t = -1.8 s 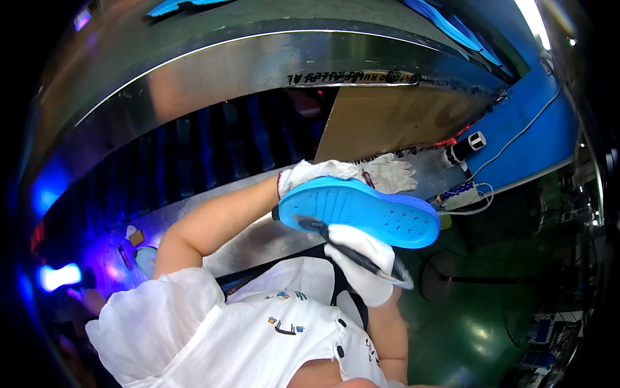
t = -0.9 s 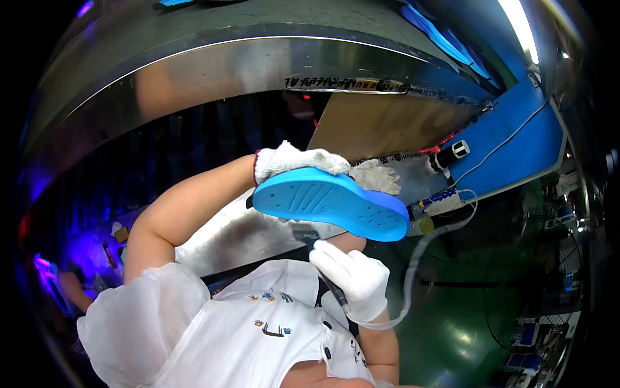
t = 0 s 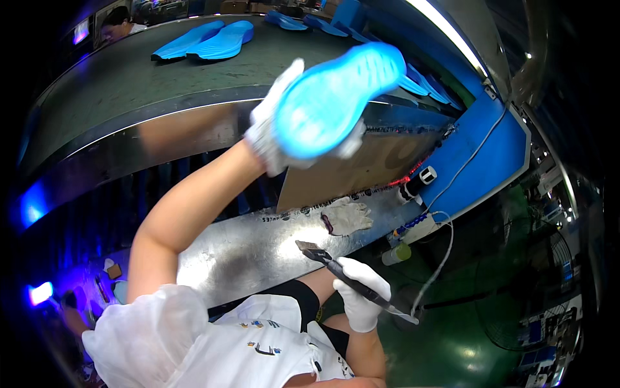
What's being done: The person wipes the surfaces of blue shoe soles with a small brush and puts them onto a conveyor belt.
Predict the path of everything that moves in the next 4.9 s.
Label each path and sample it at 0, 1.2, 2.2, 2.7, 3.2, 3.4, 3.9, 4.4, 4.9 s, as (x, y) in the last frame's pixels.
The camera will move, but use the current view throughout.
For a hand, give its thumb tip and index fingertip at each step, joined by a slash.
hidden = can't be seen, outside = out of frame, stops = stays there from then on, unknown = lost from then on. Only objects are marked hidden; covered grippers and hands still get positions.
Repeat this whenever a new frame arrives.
small black brush with tube: (347, 276) (365, 269) (315, 269) (307, 272) (311, 275) (321, 271) (306, 283) (316, 292) (331, 281)
blue shoe sole: (223, 42) (291, 218) (306, 229) (314, 227) (309, 222) (316, 225) (320, 250) (316, 244) (313, 231)
left hand: (298, 67)/(353, 93) (264, 283)/(269, 278) (277, 226)/(309, 230) (281, 226)/(314, 232) (274, 213)/(313, 218) (280, 205)/(317, 219) (302, 221)/(316, 228) (297, 229)/(319, 210) (301, 199)/(309, 213)
right hand: (329, 285)/(343, 271) (360, 269)/(366, 262) (305, 263)/(312, 258) (304, 269)/(306, 260) (302, 274)/(309, 267) (308, 271)/(312, 261) (291, 283)/(295, 272) (303, 288)/(305, 277) (322, 279)/(321, 267)

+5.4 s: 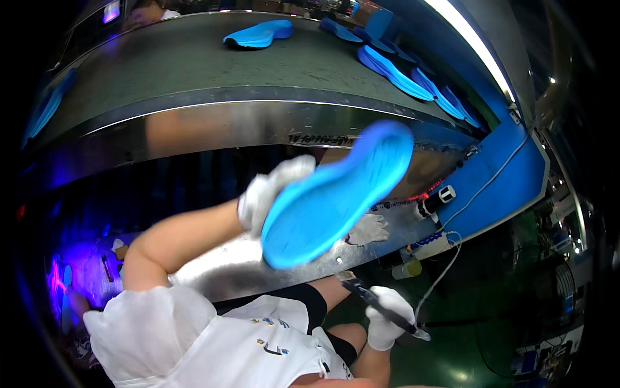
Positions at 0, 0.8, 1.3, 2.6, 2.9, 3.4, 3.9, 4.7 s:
small black brush with tube: (378, 304) (347, 268) (328, 266) (367, 278) (364, 276) (351, 279) (347, 265) (331, 272)
blue shoe sole: (259, 35) (269, 27) (267, 26) (292, 185) (277, 249) (294, 240) (321, 236) (310, 227)
left hand: (306, 160)/(333, 176) (260, 57)/(262, 48) (261, 55)/(262, 51) (282, 262)/(274, 264) (251, 273)/(253, 264) (266, 226)/(297, 249) (284, 231)/(318, 236) (272, 223)/(311, 231)
right hand: (357, 309)/(377, 297) (339, 271)/(343, 260) (333, 265)/(328, 261) (365, 276)/(367, 271) (365, 277)/(368, 270) (349, 277)/(351, 272) (328, 259)/(335, 252) (315, 269)/(322, 262)

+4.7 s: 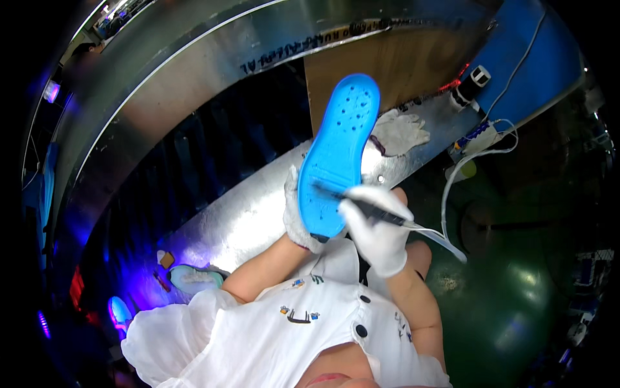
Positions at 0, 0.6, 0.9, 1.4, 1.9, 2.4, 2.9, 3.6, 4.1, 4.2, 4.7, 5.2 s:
small black brush with tube: (366, 208) (347, 221) (334, 248) (358, 245) (364, 246) (376, 251) (373, 229) (415, 183) (357, 183) stops
blue shoe sole: (337, 155) (340, 152) (358, 175) (358, 183) (349, 175) (335, 159) (365, 150) hidden hidden hidden hidden hidden
left hand: (288, 167)/(337, 160) (287, 154)/(334, 151) (305, 140)/(347, 154) (339, 155)/(357, 159) (333, 143)/(346, 135) (297, 116)/(323, 129) (307, 133)/(362, 144) (325, 152)/(325, 144) (290, 225)/(290, 203) (294, 224)/(294, 202) (299, 223)/(299, 201) (297, 221)/(298, 200)
right hand: (346, 208)/(351, 197) (337, 224)/(339, 214) (330, 246)/(324, 235) (349, 241)/(343, 231) (362, 245)/(355, 233) (376, 246)/(362, 237) (356, 210)/(356, 202) (418, 186)/(417, 177) (359, 181)/(353, 174) (363, 183)/(357, 176) stops

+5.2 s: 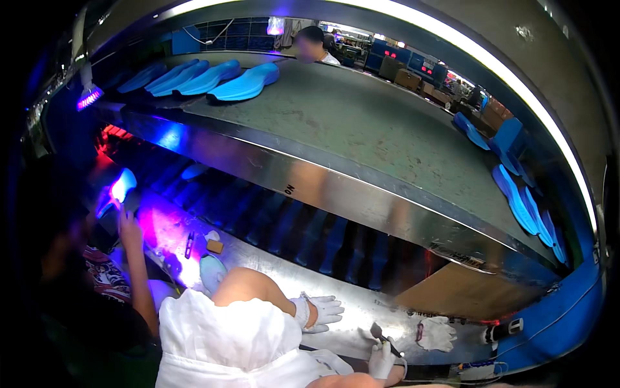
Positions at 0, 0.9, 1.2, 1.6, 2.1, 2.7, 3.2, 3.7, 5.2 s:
small black brush with tube: (386, 341) (378, 338) (378, 340) (377, 339) (378, 341) (378, 342) (376, 343) (373, 343) (370, 345)
left hand: (325, 328)/(340, 317) (320, 326)/(335, 315) (323, 326)/(334, 316) (320, 326)/(335, 315) (320, 327)/(336, 316) (319, 327)/(333, 317) (315, 327)/(330, 316) (315, 326)/(328, 316) (309, 325)/(322, 314)
right hand: (387, 342)/(388, 335) (381, 340)/(382, 335) (379, 341)/(381, 336) (381, 340)/(382, 334) (383, 343)/(382, 337) (383, 343)/(382, 339) (378, 343)/(378, 338) (377, 344)/(377, 339) (373, 345)/(373, 340)

